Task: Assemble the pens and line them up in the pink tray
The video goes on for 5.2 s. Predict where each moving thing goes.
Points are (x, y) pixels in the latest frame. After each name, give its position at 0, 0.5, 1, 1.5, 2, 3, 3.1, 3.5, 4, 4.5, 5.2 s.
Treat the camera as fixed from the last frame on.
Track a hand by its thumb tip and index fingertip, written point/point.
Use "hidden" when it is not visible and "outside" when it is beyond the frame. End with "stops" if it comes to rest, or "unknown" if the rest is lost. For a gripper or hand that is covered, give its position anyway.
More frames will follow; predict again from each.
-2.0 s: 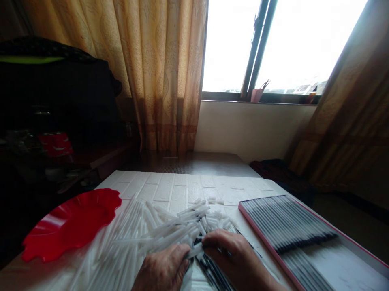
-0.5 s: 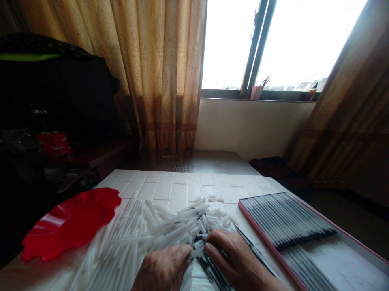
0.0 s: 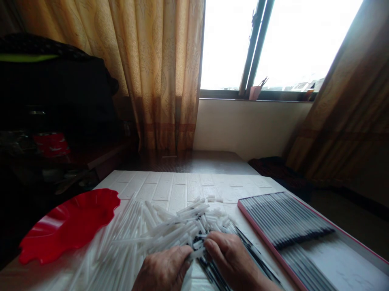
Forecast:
translucent white pen: (196, 254) (193, 250) (193, 251) (193, 250) (194, 252) (193, 250) (194, 251) (195, 252) (194, 252) (195, 253) (190, 244)
left hand: (188, 262)/(194, 255) (185, 260)/(191, 252) (186, 261)/(191, 253) (185, 260)/(190, 252) (186, 261)/(191, 254) (186, 260)/(191, 252) (186, 260)/(191, 252) (186, 261)/(192, 256) (186, 261)/(192, 254) (187, 263)/(192, 255) (183, 256)/(187, 244)
right hand: (204, 239)/(210, 260) (206, 247)/(201, 248) (205, 245)/(202, 250) (207, 249)/(202, 247) (204, 247)/(205, 256) (206, 247)/(203, 251) (205, 247)/(204, 253) (205, 245)/(209, 262) (204, 248)/(202, 255) (204, 245)/(208, 260) (213, 224)/(213, 241)

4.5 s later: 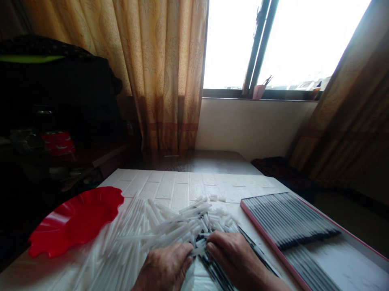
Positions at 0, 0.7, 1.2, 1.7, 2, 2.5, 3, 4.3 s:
translucent white pen: (198, 251) (193, 241) (187, 261) (196, 274) (195, 256) (186, 241) (187, 240) (190, 246)
translucent pen cap: hidden hidden hidden hidden hidden hidden (212, 236) (206, 241)
left hand: (190, 259)/(195, 253) (187, 252)/(190, 242) (198, 285)/(202, 273) unknown
right hand: (207, 243)/(211, 258) (216, 222)/(216, 239) (199, 250)/(210, 272) (201, 259)/(209, 273) (208, 243)/(214, 259) (222, 224)/(222, 233) (215, 240)/(210, 238) (211, 246)/(210, 245)

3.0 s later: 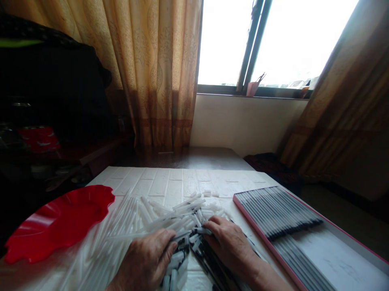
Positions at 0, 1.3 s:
translucent pen cap: (205, 231) (198, 237)

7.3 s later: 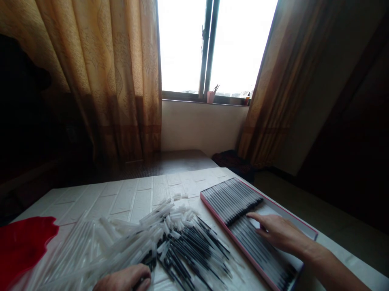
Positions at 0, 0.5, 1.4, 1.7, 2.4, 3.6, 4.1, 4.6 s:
translucent white pen barrel: hidden hidden hidden hidden (104, 257) (136, 264) (141, 261) (140, 258)
right hand: (260, 227)/(246, 216) (249, 220)/(238, 215) (173, 234)/(171, 242) (173, 235)/(169, 242) (189, 224)/(192, 232) (193, 230)/(193, 236) (187, 221)/(184, 228) (169, 221)/(166, 224)

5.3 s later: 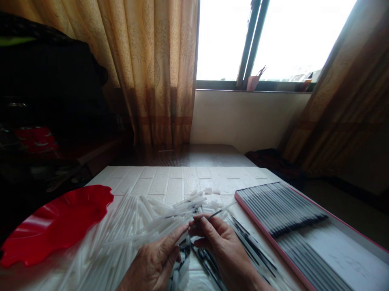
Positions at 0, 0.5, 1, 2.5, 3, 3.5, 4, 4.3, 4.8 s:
translucent white pen barrel: (182, 238) (181, 240) (181, 239) (183, 245) (173, 234) (171, 232) (172, 233) (173, 234) (175, 236)
black ink refill: (215, 213) (212, 216) (212, 217) (194, 236) hidden hidden hidden hidden hidden
left hand: (179, 249)/(190, 222) (180, 251)/(192, 227) (179, 252)/(191, 227) (184, 254)/(193, 255) (173, 243)/(181, 221) (170, 238)/(176, 219) (172, 239)/(175, 221) (173, 241)/(177, 222) (174, 245)/(180, 223)
right hand: (198, 217)/(193, 220) (197, 219)/(191, 224) (199, 218)/(194, 223) (199, 241)/(208, 205) (194, 240)/(184, 239) (209, 234)/(209, 246) (206, 242)/(208, 257) (206, 254)/(205, 263) (201, 251)/(203, 260)

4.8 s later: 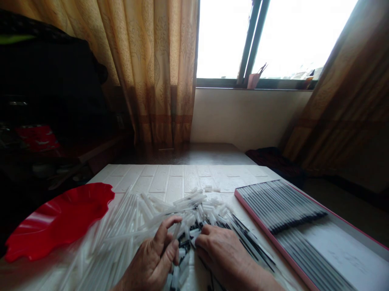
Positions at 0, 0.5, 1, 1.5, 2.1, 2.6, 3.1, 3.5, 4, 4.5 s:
translucent white pen barrel: (176, 232) (177, 236) (179, 240) (176, 241) (177, 242) (175, 244) (175, 249) (176, 253) (175, 246) (176, 254)
small pen tip: hidden hidden (189, 232) (189, 229) (188, 230) (187, 235) (188, 240) (188, 240) (187, 239) hidden
left hand: (174, 240)/(180, 219) (176, 244)/(183, 223) (180, 246)/(187, 229) (179, 245)/(187, 229) (179, 244)/(190, 229) (181, 244)/(185, 235) (182, 248)/(188, 245) (182, 252)/(190, 248) (180, 245)/(186, 239) (182, 256)/(190, 253)
right hand: (201, 247)/(202, 256) (203, 246)/(201, 253) (187, 232)/(184, 234) (190, 229)/(187, 228) (187, 234)/(185, 230) (189, 236)/(184, 238) (190, 234)/(195, 251) (189, 235)/(197, 255) (191, 239)/(187, 243) (187, 240)/(210, 261)

